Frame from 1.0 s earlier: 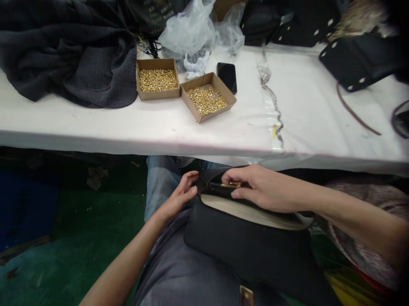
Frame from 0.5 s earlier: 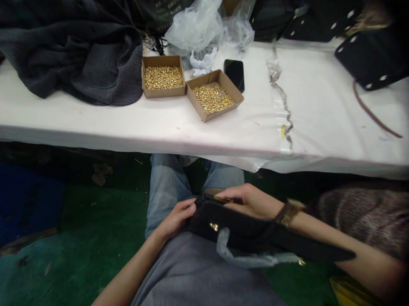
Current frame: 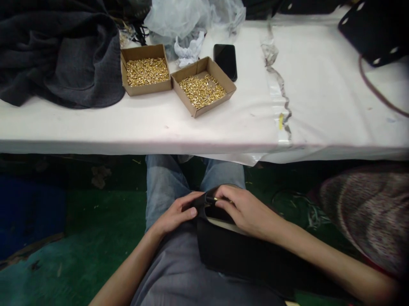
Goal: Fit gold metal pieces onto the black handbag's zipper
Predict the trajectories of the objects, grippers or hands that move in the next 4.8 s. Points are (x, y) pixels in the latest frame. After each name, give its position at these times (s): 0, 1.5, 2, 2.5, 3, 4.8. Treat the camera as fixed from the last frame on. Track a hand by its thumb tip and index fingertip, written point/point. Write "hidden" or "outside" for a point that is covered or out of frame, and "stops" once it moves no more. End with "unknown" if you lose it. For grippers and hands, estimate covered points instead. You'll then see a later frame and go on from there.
black handbag with gold zipper: (249, 245) (237, 239) (239, 245) (238, 248) (234, 247) (230, 228)
left hand: (198, 209)/(207, 195) (200, 198)/(204, 204) (197, 200)/(202, 205) (195, 207)/(205, 201) (195, 211)/(204, 195) (199, 200)/(203, 193)
right hand: (216, 199)/(217, 204) (226, 207)/(222, 210) (226, 211)/(220, 212) (217, 215)/(209, 213) (213, 214)/(207, 209) (209, 204)/(212, 211)

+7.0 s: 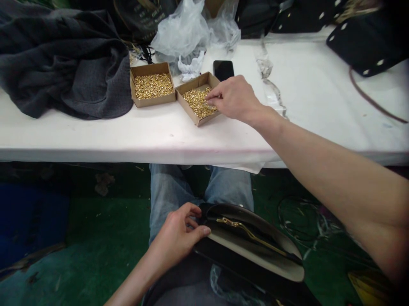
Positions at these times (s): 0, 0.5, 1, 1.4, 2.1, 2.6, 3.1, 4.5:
black handbag with gold zipper: (248, 248) (245, 245) (245, 252) (244, 256) (246, 256) (248, 258) stops
small gold metal piece: (207, 102) (211, 155) (216, 223) (212, 223) (212, 225) hidden hidden hidden
left hand: (209, 229)/(203, 216) (207, 229)/(201, 218) (209, 229)/(204, 220) (208, 233)/(209, 226) (207, 236)/(208, 226) (207, 240)/(207, 228) (210, 241)/(207, 228) (215, 242)/(217, 231)
right hand: (208, 101)/(205, 100) (220, 176)/(221, 175) (220, 222)/(214, 226) (215, 225)/(211, 227) (212, 227)/(212, 228) (214, 236)/(212, 230) (216, 237)/(212, 231) (222, 233)/(224, 241)

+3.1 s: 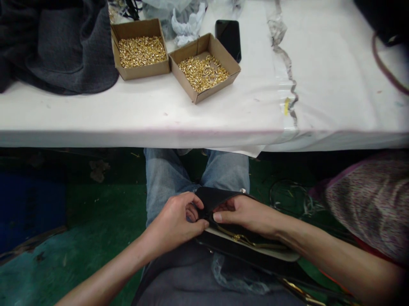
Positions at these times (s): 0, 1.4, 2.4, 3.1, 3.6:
black handbag with gold zipper: (246, 241) (244, 241) (240, 234) (244, 234) (248, 236)
left hand: (207, 224)/(204, 211) (211, 224)/(214, 214) (210, 220)/(216, 211) (219, 215)/(221, 217) (224, 214)/(228, 200)
right hand: (214, 219)/(209, 214) (219, 215)/(220, 222) (220, 214)/(220, 210) (228, 216)/(224, 207) (227, 219)/(221, 203)

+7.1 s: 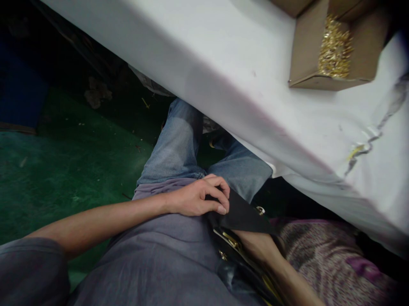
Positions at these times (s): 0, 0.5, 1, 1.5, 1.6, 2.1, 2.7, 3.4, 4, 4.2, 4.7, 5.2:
black handbag with gold zipper: (247, 245) (250, 249) (252, 248) (260, 244) (262, 244) (256, 242) (256, 240) (256, 239) (256, 238) stops
small gold metal piece: hidden hidden (233, 223) (240, 222) (243, 222) (232, 220) (234, 219) hidden hidden hidden hidden hidden
left hand: (230, 214)/(229, 216) (237, 213)/(237, 212) (234, 212)/(231, 183) (240, 215)/(226, 189) (245, 228)/(229, 188) (223, 218)/(223, 208) (221, 215)/(214, 218) (226, 215)/(223, 221) (225, 214)/(227, 220) (225, 213)/(228, 218) (224, 208)/(227, 216) (227, 210)/(231, 221)
right hand: (225, 219)/(221, 203) (227, 233)/(223, 235) (234, 231)/(224, 220) (240, 225)/(231, 212) (242, 225)/(233, 211) (236, 224)/(226, 212) (237, 222)/(232, 220) (239, 214)/(234, 211) (238, 214)/(232, 213) (237, 215)/(229, 203) (232, 209)/(230, 203) (232, 209)/(231, 206)

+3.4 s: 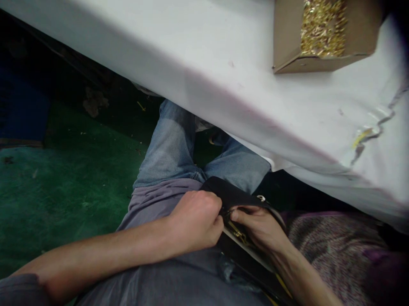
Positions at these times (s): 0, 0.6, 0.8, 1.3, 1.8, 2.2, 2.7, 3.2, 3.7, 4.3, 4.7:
left hand: (217, 215)/(214, 222) (215, 214)/(215, 221) (215, 214)/(215, 219) (213, 208)/(216, 217) (216, 211)/(221, 221) (221, 214)/(224, 220) (222, 213)/(226, 217) (225, 215)/(229, 214) (224, 215)/(232, 197) (244, 238)/(228, 176) (256, 240)/(232, 181)
right hand: (231, 214)/(228, 211) (229, 214)/(226, 212) (229, 214)/(224, 202) (225, 208)/(225, 202) (224, 209)/(226, 205) (237, 225)/(237, 217) (237, 221)/(239, 215) (239, 218)/(239, 212) (236, 214)/(234, 210) (243, 209)/(243, 205) (246, 212)/(250, 205)

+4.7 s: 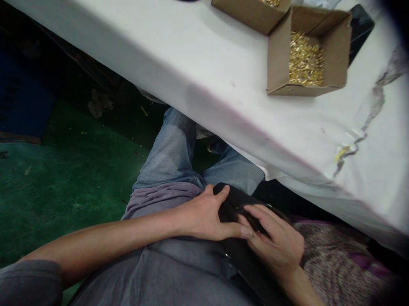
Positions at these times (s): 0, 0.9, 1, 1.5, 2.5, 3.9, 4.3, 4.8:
black handbag with gold zipper: (246, 247) (247, 249) (247, 249) (247, 247) (247, 244) (250, 253) (258, 253) (268, 249)
left hand: (251, 240)/(230, 187) (228, 218)/(223, 214) (229, 218)/(224, 214) (235, 220)/(226, 217) (226, 217)/(225, 218) (217, 211)/(219, 213) (221, 201)/(219, 207) (224, 195)/(226, 201)
right hand: (242, 215)/(246, 209) (231, 213)/(228, 208) (233, 216)/(230, 208) (234, 217)/(239, 212) (235, 220)/(238, 213) (233, 214)/(229, 209) (236, 210)/(232, 200) (240, 205)/(235, 196)

